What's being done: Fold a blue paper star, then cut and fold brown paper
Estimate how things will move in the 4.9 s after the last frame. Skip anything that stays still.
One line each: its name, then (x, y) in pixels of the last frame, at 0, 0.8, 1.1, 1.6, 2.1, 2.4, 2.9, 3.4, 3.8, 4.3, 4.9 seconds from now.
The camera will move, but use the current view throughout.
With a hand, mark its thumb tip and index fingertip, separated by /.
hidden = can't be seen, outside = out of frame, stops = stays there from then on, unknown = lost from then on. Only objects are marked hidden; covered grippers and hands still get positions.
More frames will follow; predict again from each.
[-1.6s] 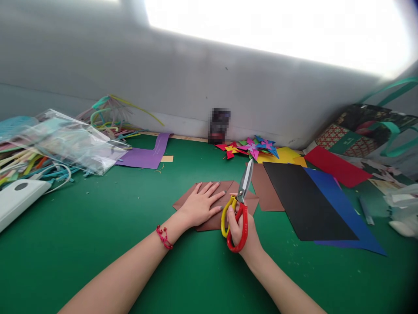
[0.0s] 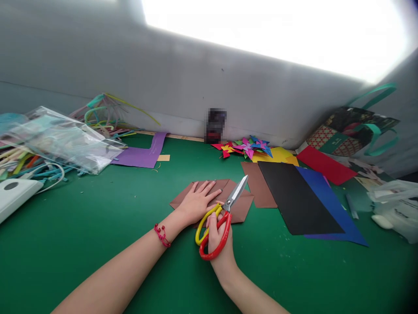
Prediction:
red and yellow handled scissors: (221, 218) (264, 216) (295, 202) (286, 186) (289, 189) stops
folded brown paper: (213, 203) (213, 203) (213, 203) (213, 203) (213, 203) (213, 203) (213, 203) (214, 204) (216, 201) (222, 204) (225, 197)
right hand: (214, 212)/(212, 213) (253, 210)/(250, 209) (282, 198)/(284, 193) (287, 192)/(289, 182) (255, 196)/(253, 198) (246, 193)/(248, 187) (255, 195)/(253, 188) (250, 196)/(248, 188) (253, 192)/(260, 181) (258, 188)/(251, 184) (246, 194)/(240, 189)

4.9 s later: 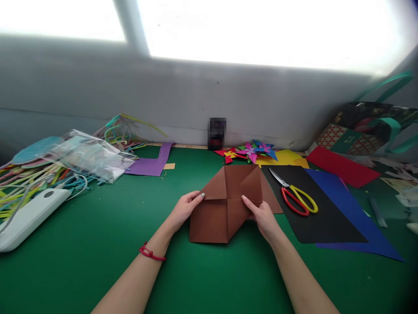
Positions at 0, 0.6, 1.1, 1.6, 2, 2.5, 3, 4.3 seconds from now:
folded brown paper: (227, 202) (227, 203) (229, 225) (227, 213) (231, 222) (239, 239) (239, 245) (232, 200)
left hand: (205, 195)/(210, 194) (205, 196)/(211, 194) (209, 201)/(212, 206) (207, 197)/(212, 195) (207, 197)/(212, 198) (205, 196)/(210, 201) (203, 193)/(209, 203) (204, 196)/(206, 191)
right hand: (245, 198)/(241, 193) (244, 200)/(241, 200) (245, 199)/(239, 195) (241, 204)/(234, 198) (242, 208)/(236, 204) (244, 219)/(234, 212) (244, 226)/(234, 221) (253, 194)/(254, 200)

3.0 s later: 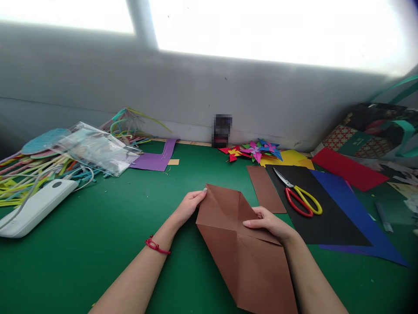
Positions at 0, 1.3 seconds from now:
folded brown paper: (242, 242) (236, 198)
left hand: (207, 190)/(213, 199) (208, 193)/(210, 188)
right hand: (249, 224)/(238, 218) (257, 193)/(258, 199)

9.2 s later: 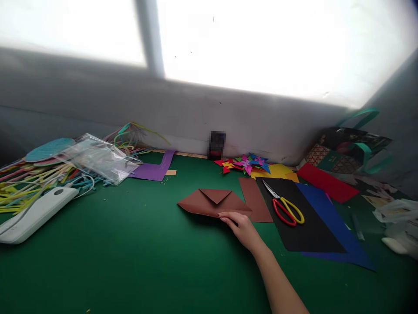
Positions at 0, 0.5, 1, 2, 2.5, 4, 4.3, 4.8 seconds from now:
right hand: (226, 218)/(219, 215) (225, 219)/(219, 216) (225, 220)/(219, 217) (227, 224)/(219, 217) (227, 228)/(219, 219) (228, 222)/(221, 219) (228, 218)/(225, 217) (228, 210)/(229, 213)

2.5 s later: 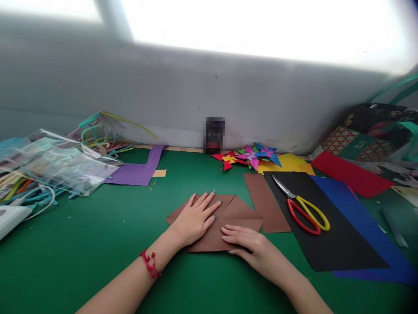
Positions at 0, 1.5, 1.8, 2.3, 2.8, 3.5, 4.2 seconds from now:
left hand: (214, 217)/(221, 203) (203, 247)/(211, 243) (203, 235)/(205, 243) (201, 227)/(206, 227) (205, 236)/(209, 235) (206, 235)/(211, 239) (205, 239)/(212, 241)
right hand: (233, 251)/(222, 238) (234, 242)/(225, 238) (234, 237)/(230, 234) (232, 224)/(234, 226) (233, 231)/(234, 232) (234, 232)/(235, 239) (235, 234)/(231, 234)

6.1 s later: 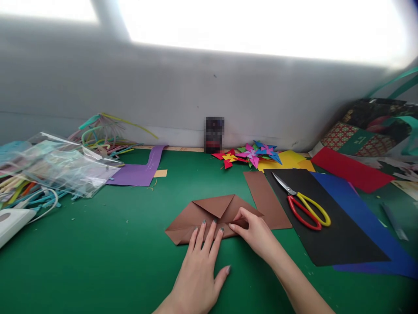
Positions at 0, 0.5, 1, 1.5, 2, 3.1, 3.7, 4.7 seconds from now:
right hand: (234, 225)/(237, 226) (220, 202)/(214, 192) (218, 204)/(213, 195) (218, 205)/(212, 193) (220, 208)/(214, 194) (263, 194)/(246, 184) (236, 195)/(229, 192) (222, 202)/(222, 197)

